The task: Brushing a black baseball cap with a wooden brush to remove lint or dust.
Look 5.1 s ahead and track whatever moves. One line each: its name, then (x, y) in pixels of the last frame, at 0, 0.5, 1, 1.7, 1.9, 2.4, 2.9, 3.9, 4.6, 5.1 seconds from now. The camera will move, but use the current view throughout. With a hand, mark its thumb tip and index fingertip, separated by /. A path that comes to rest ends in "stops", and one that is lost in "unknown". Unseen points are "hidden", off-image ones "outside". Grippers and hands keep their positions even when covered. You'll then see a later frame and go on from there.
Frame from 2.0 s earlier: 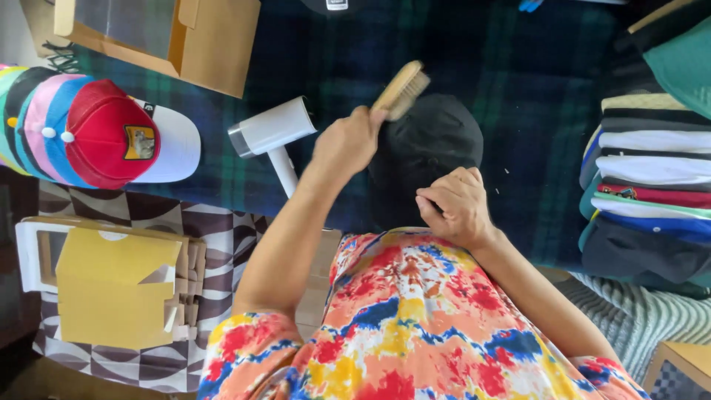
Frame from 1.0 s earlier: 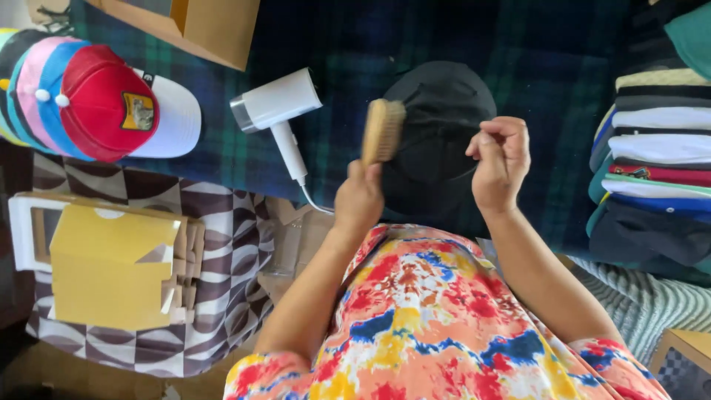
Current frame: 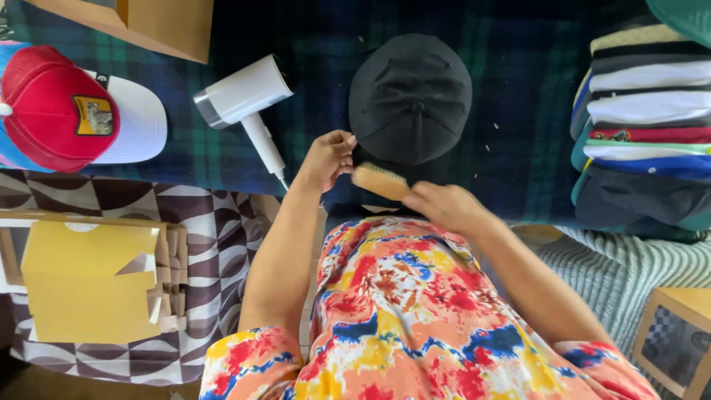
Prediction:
wooden brush: (387, 184) (396, 191) (417, 170) (478, 96) (517, 87) (510, 77) (510, 77) (510, 77) (494, 104) (445, 123)
black baseball cap: (410, 109) (404, 114) (403, 117) (401, 119) (403, 116) (405, 114) (423, 11) (423, 103) (421, 135) (425, 146)
left hand: (355, 140)/(355, 144) (357, 165)/(359, 165) (362, 170)/(366, 175) (357, 168)/(359, 173) (350, 153)/(345, 147) (343, 113)/(343, 100) outside (361, 144)/(364, 147) (366, 133)/(359, 131) (382, 156)/(381, 137)
right hand: (425, 202)/(410, 198) (415, 199)/(427, 197) (439, 179)/(454, 173) (474, 127)/(468, 142) (505, 139)/(517, 119) (470, 87)/(439, 93) outside (494, 129)/(489, 100) (482, 144)/(501, 130) (464, 153)/(462, 159)

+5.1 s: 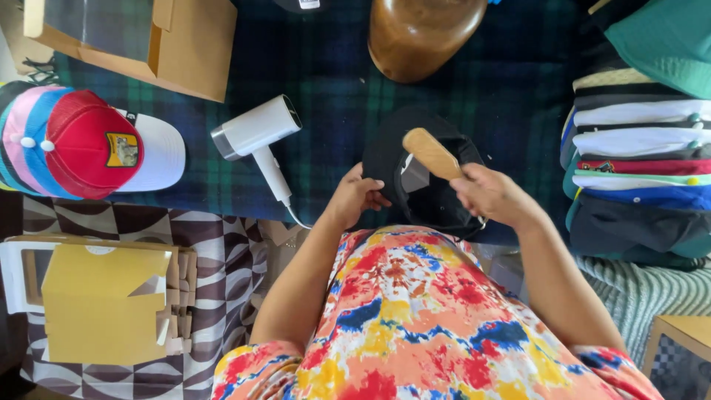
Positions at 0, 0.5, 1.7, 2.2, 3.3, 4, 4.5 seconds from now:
wooden brush: (437, 158) (407, 109) (382, 167) (426, 103) (434, 113) (385, 203) (418, 110)
left hand: (383, 183)/(382, 166) (387, 212)/(383, 192) (383, 213)/(381, 194) (382, 211)/(380, 192) (378, 212)/(375, 192) (378, 208)/(377, 195) (381, 210)/(377, 199)
right hand: (457, 183)/(456, 189) (424, 137)/(425, 139) (405, 178)/(414, 187) (430, 127)/(432, 136) (441, 136)/(441, 142) (411, 210)/(423, 215) (425, 135)/(426, 143)

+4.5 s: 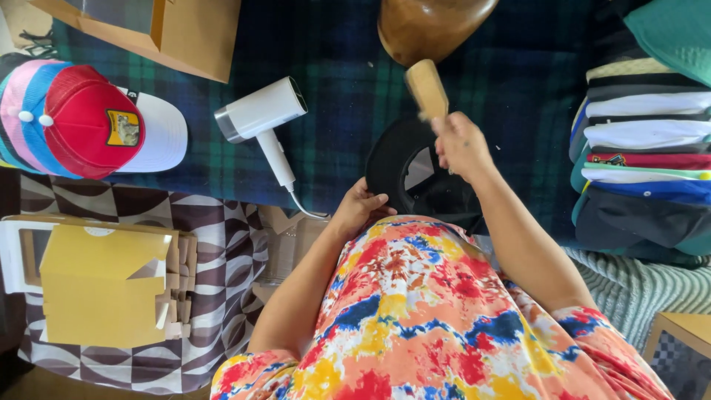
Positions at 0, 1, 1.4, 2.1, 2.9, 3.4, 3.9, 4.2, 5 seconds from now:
wooden brush: (430, 93) (385, 174) (392, 158) (416, 163) (386, 157) (438, 86) (390, 148) (411, 86) (426, 110)
black baseball cap: (422, 174) (426, 155) (423, 161) (419, 165) (425, 163) (423, 169) (418, 156) (417, 166) (419, 168)
right hand: (435, 121)/(435, 129) (407, 182)/(418, 187) (409, 171)/(419, 176) (438, 177)/(446, 187) (406, 170)/(415, 177) (443, 112)/(447, 130) (409, 164)/(426, 177) (419, 114)/(424, 130) (439, 140)/(443, 149)

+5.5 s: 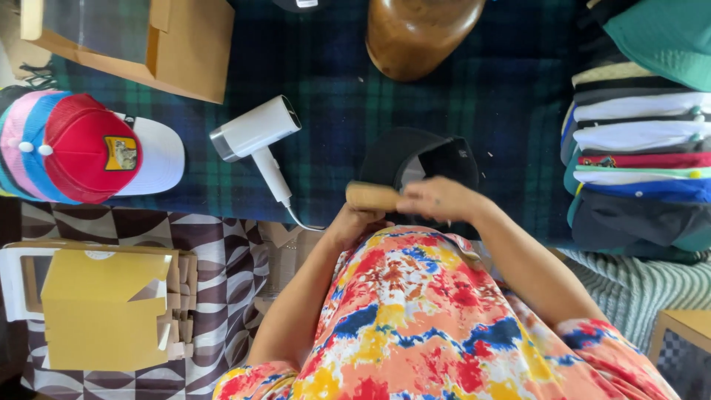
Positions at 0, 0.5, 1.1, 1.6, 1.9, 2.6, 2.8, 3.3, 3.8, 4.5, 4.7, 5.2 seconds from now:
wooden brush: (378, 198) (449, 110) (445, 156) (419, 186) (472, 121) (493, 139) (412, 195) (453, 153) (481, 144) (499, 147) (423, 168) (397, 174)
black baseball cap: (422, 172) (412, 183) (410, 164) (386, 124) (392, 132) (390, 130) (394, 127) (394, 129) (398, 132) (406, 139) (405, 149) (413, 140)
left hand: (384, 215)/(382, 204) (382, 220)/(375, 202) (391, 146)/(386, 130) (378, 170)/(378, 167) (370, 178)/(371, 173) (366, 175)/(365, 164) (377, 168)/(376, 157) (375, 170)/(372, 158) (379, 172)/(376, 160) (382, 185)/(377, 172) (379, 188)/(371, 175) (386, 186)/(380, 173)
right hand: (397, 203)/(413, 209) (450, 136)/(454, 148) (459, 182)/(458, 187) (438, 206)/(440, 211) (483, 150)/(481, 155) (494, 162)/(493, 173) (428, 204)/(438, 208) (462, 169)/(472, 185) (481, 167)/(487, 187) (505, 174)/(505, 182) (441, 191)/(446, 176) (418, 195)/(414, 180)

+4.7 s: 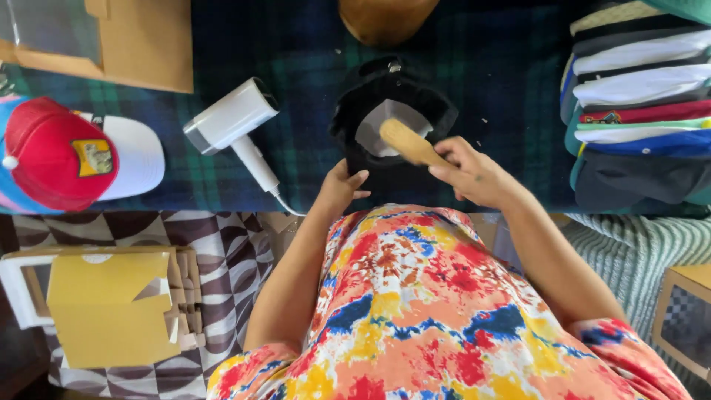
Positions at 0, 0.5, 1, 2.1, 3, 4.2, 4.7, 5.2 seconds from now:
wooden brush: (412, 146) (386, 153) (418, 118) (420, 127) (398, 138) (440, 109) (397, 127) (391, 141)
black baseball cap: (393, 124) (401, 114) (399, 126) (404, 136) (401, 132) (388, 126) stops
left hand: (368, 169)/(360, 156) (376, 167)/(369, 153) (364, 174)/(367, 167) (371, 171)/(372, 168) (369, 164)/(360, 158) (346, 124)/(340, 114) (352, 166)/(346, 152) (343, 161)/(336, 154)
right hand: (432, 169)/(437, 152) (409, 174)/(404, 158) (434, 143)/(439, 132) (435, 143)/(440, 136) (417, 154)/(425, 148) (456, 132)/(465, 128) (408, 161)/(418, 158) (414, 166)/(422, 168)

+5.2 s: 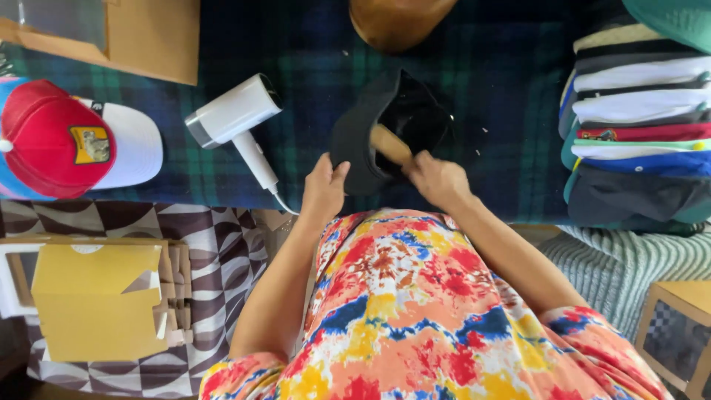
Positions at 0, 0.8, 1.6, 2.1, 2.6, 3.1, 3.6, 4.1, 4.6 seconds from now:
wooden brush: (392, 147) (440, 135) (393, 170) (430, 129) (411, 152) (410, 137) (429, 86) (367, 141) (402, 139)
black baseball cap: (387, 131) (381, 137) (394, 142) (384, 140) (386, 142) (385, 148) (392, 121) (393, 115) (390, 127)
left hand: (345, 163)/(337, 156) (331, 161)/(328, 158) (347, 172)/(343, 170) (332, 168)/(330, 169) (339, 165)/(338, 164) (338, 182)/(338, 179) (352, 156)/(335, 133) (374, 158)/(363, 147) (351, 162)/(352, 161)
right hand: (413, 172)/(421, 175) (442, 163)/(458, 167) (422, 157)/(434, 151) (427, 159)/(440, 166) (433, 177)/(435, 178) (421, 169)/(429, 171) (435, 112)/(453, 106) (392, 168)/(394, 161) (416, 157)/(419, 149)

